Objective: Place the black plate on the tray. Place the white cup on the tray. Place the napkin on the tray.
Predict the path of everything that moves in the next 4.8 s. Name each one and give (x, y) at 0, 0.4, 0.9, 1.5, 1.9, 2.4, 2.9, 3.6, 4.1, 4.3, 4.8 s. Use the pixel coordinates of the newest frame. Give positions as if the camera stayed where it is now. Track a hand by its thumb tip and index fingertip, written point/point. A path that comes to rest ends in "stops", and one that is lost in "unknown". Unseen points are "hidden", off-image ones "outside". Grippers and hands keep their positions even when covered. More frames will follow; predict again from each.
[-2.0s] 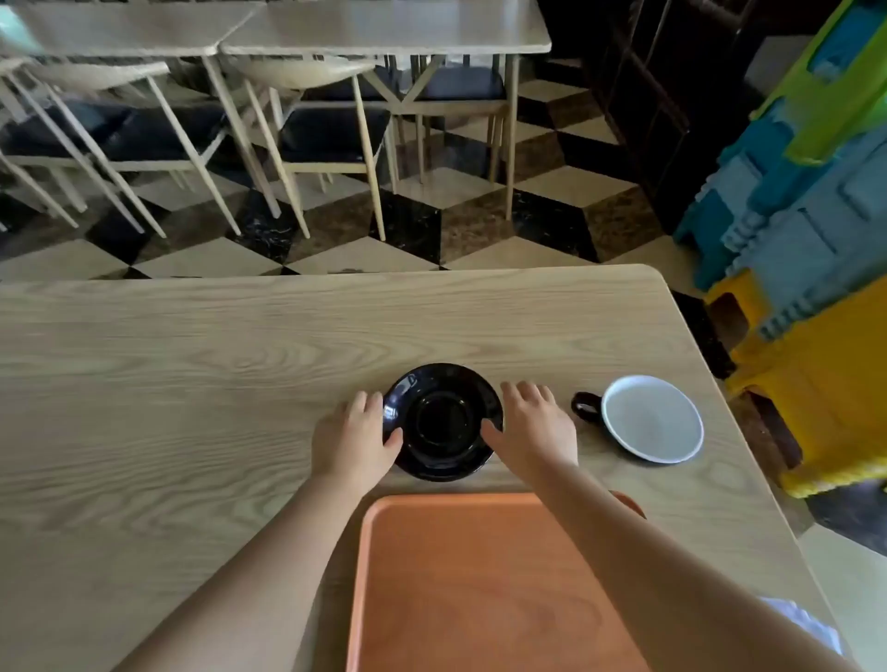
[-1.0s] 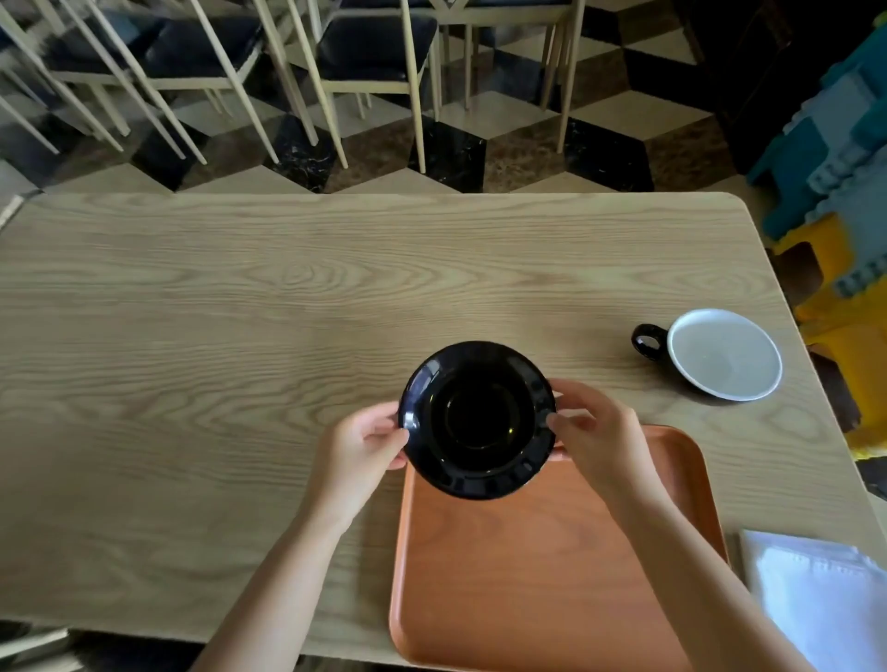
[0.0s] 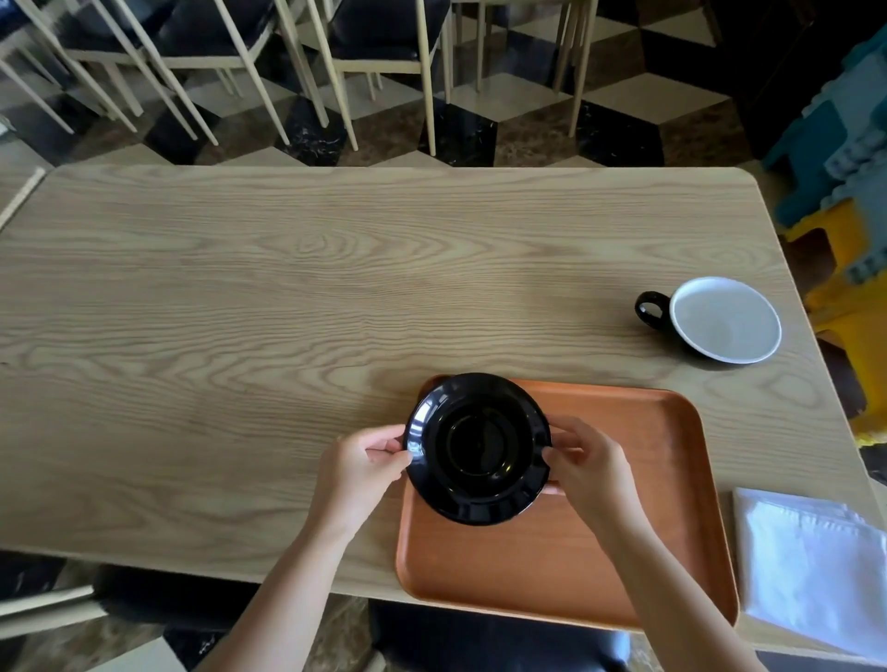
white cup with black handle: (723, 321) (723, 321) (723, 321) (710, 330) (694, 396) (668, 428) (667, 416) stops
folded white napkin: (814, 572) (814, 572) (814, 572) (814, 572) (814, 572) (814, 572) (814, 572) (814, 572) (844, 582) (861, 595) (872, 610)
left hand: (410, 457)/(412, 426) (438, 409)/(444, 397) (676, 351)/(687, 287) (676, 367)/(660, 327) (647, 453)/(639, 404) (626, 480)/(616, 434) (626, 464)/(614, 421) (788, 651)/(796, 579) (788, 645)/(780, 558) (803, 629)/(789, 556) (714, 576)/(716, 531)
right hand: (552, 456)/(534, 421) (579, 430)/(577, 405) (720, 367)/(758, 296) (721, 377)/(736, 328) (719, 468)/(725, 397) (695, 488)/(697, 422) (694, 470)/(691, 404) (826, 626)/(849, 566) (874, 593)/(871, 541) (885, 595)/(877, 549) (877, 589)/(886, 549)

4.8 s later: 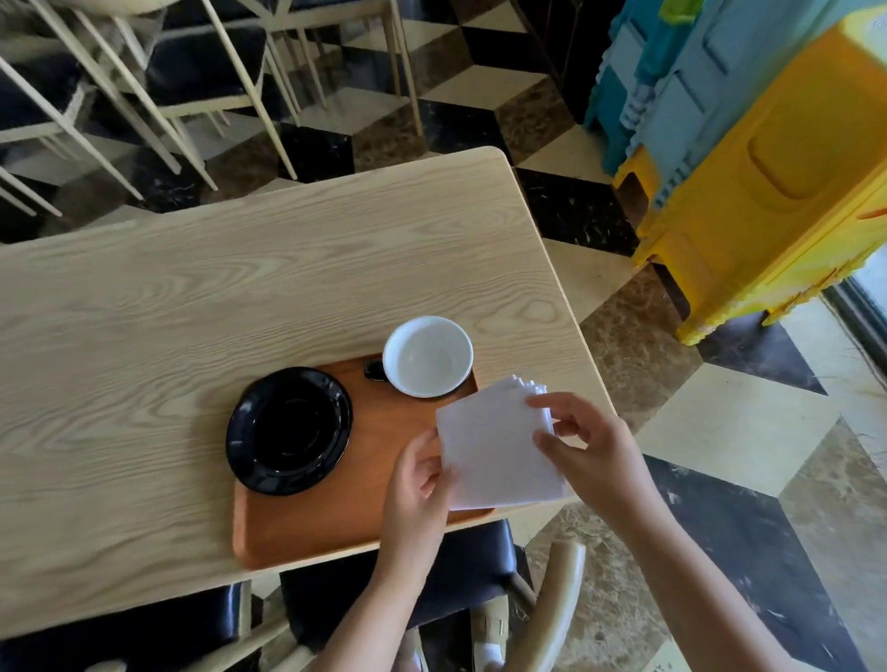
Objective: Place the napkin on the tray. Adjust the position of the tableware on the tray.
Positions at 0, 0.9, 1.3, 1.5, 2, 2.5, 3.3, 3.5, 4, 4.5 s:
black plate: (290, 430) (290, 430) (290, 430) (290, 430) (291, 429) (293, 449) (291, 463) stops
white cup with black handle: (427, 358) (427, 358) (427, 358) (427, 358) (427, 358) (427, 358) (427, 358) (427, 358) (426, 358) (415, 372)
folded white napkin: (499, 446) (437, 469) stops
left hand: (457, 466)/(447, 432) (410, 516)/(413, 475) (415, 510)/(419, 460) (404, 513)/(406, 463) (258, 507)/(258, 482) (265, 526)/(260, 506) (265, 530)/(261, 511) (292, 459)/(288, 433) (398, 368)/(386, 329) (374, 378)/(374, 339)
right hand: (539, 434)/(526, 404) (466, 512)/(457, 458) (467, 509)/(461, 460) (440, 502)/(437, 446) (345, 481)/(331, 463) (335, 493)/(326, 485) (336, 517)/(336, 501) (361, 443)/(358, 433) (452, 358)/(454, 311) (456, 366)/(439, 327)

